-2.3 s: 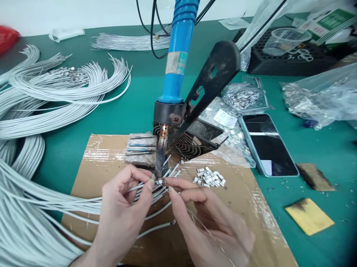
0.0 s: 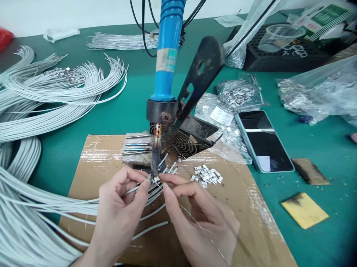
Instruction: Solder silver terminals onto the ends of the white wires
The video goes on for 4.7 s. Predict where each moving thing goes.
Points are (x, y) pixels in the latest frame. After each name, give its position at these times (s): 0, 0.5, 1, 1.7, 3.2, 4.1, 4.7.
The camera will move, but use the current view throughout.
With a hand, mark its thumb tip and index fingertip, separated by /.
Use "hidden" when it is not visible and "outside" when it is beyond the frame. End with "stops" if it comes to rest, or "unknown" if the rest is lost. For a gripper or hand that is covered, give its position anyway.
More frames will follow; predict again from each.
white wire with silver terminal: (133, 189) (133, 189) (133, 189) (133, 189) (136, 206) outside (124, 266)
thin solder wire: (196, 222) (195, 222) (195, 223) (196, 224) (205, 231) outside outside
left hand: (148, 179)/(147, 186) (147, 178)/(145, 185) (148, 178)/(145, 185) (148, 178)/(144, 187) (152, 195)/(151, 203) (135, 256)/outside (146, 251)/(138, 261)
right hand: (166, 185)/(168, 202) (168, 186)/(168, 203) (168, 188)/(171, 207) (168, 188)/(170, 205) (177, 186)/(168, 190) (154, 234)/(153, 259) (197, 241)/(161, 241)

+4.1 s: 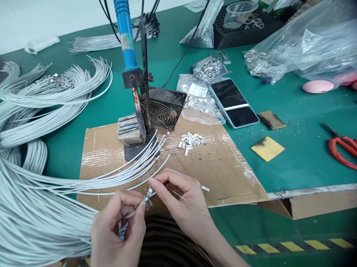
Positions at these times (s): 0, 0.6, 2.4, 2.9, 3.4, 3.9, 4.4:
white wire with silver terminal: (133, 214) (133, 205) (127, 174) (130, 169) (132, 163) (132, 157) (131, 155)
thin solder wire: (187, 202) (192, 193) (243, 163) (210, 167) (178, 170) (173, 163) (173, 161)
yellow sponge pad: (268, 148) (268, 148) (199, 148) (243, 139) stops
left hand: (140, 199)/(142, 208) (147, 193)/(143, 203) (139, 157)/(142, 163) (141, 161)/(142, 170) (140, 156)/(143, 162) (142, 150)/(144, 155) (142, 148)/(144, 154)
right hand: (151, 179)/(153, 195) (179, 171)/(157, 184) (205, 145)/(214, 141) (238, 143)/(234, 134) (160, 152)/(161, 160) (153, 149)/(155, 157) (153, 147)/(155, 155)

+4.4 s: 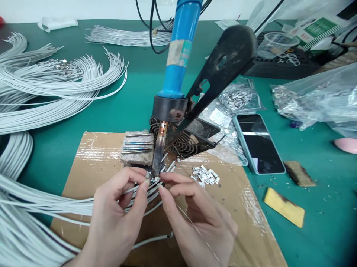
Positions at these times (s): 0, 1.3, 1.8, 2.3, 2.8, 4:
white wire with silver terminal: (133, 189) (132, 189) (132, 190) (131, 190) (131, 190) outside
thin solder wire: (191, 222) (192, 224) (193, 224) (193, 225) (194, 227) outside
left hand: (148, 181)/(149, 190) (144, 182)/(148, 191) (143, 181)/(148, 189) (145, 180)/(150, 187) (143, 182)/(147, 190) (133, 245)/(140, 257)
right hand: (164, 186)/(165, 201) (165, 188)/(167, 203) (163, 186)/(165, 201) (164, 188)/(165, 201) (165, 187)/(165, 203) (154, 224)/(154, 251)

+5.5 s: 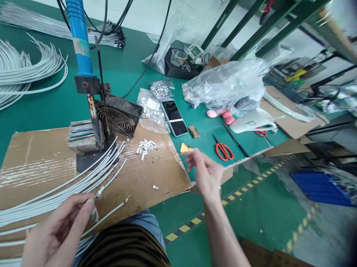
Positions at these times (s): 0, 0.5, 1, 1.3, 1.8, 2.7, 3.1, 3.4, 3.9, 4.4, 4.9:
white wire with silver terminal: (78, 208) (71, 213) (72, 215) (73, 215) (75, 207) (72, 209) (72, 208) (73, 207) (73, 205) (76, 204) (64, 212)
thin solder wire: hidden hidden (135, 237) (134, 237) (134, 235) (136, 233) (135, 235) (133, 237) (134, 237) (140, 226) (147, 214)
red-handled scissors: (223, 149) (182, 176) (108, 227) (107, 224) (109, 222) (109, 215) (110, 213) (109, 213) (110, 213) (112, 212) (115, 215)
left hand: (89, 201)/(90, 198) (83, 203)/(87, 200) (81, 203)/(86, 200) (80, 204)/(86, 200) (83, 204)/(85, 196) (84, 196)/(86, 194) (85, 195)/(87, 193) (84, 194)/(89, 191) (84, 193)/(90, 191) (85, 193)/(91, 189) (80, 195)/(79, 197)

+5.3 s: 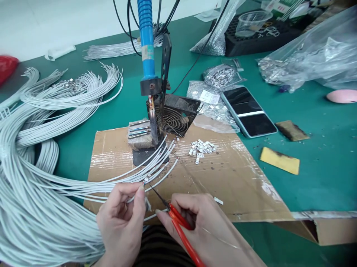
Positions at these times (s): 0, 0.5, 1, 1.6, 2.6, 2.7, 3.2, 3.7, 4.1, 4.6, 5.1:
white wire with silver terminal: (131, 198) (132, 198) (135, 197) hidden (136, 194) (137, 194) (126, 196) (136, 203) (140, 208) (141, 210) (142, 211)
thin solder wire: (216, 238) (216, 242) (205, 246) (201, 250) (211, 215) (202, 200) (199, 201) (197, 203) (194, 204) (192, 201) (190, 200)
red-handled scissors: (176, 217) (176, 217) (174, 213) (173, 212) (177, 215) (186, 211) (254, 189) (325, 166) stops
right hand: (160, 208)/(190, 227) (161, 207)/(190, 228) (174, 204)/(187, 225) (178, 202)/(182, 219) (167, 209)/(192, 224) (156, 210)/(191, 231) unknown

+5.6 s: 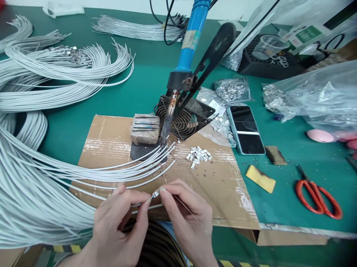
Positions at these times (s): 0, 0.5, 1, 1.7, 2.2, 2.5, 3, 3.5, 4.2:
thin solder wire: (188, 210) (182, 203) (183, 204) (183, 205) (184, 205) (183, 204) (184, 204) (185, 205) (194, 210)
right hand: (162, 188)/(155, 197) (153, 194)/(151, 193) (154, 191)/(151, 194) (162, 184)/(154, 196) (160, 179)/(156, 201) (157, 181)/(154, 200) (157, 181)/(156, 203) (156, 181)/(158, 205) (177, 185)/(159, 194)

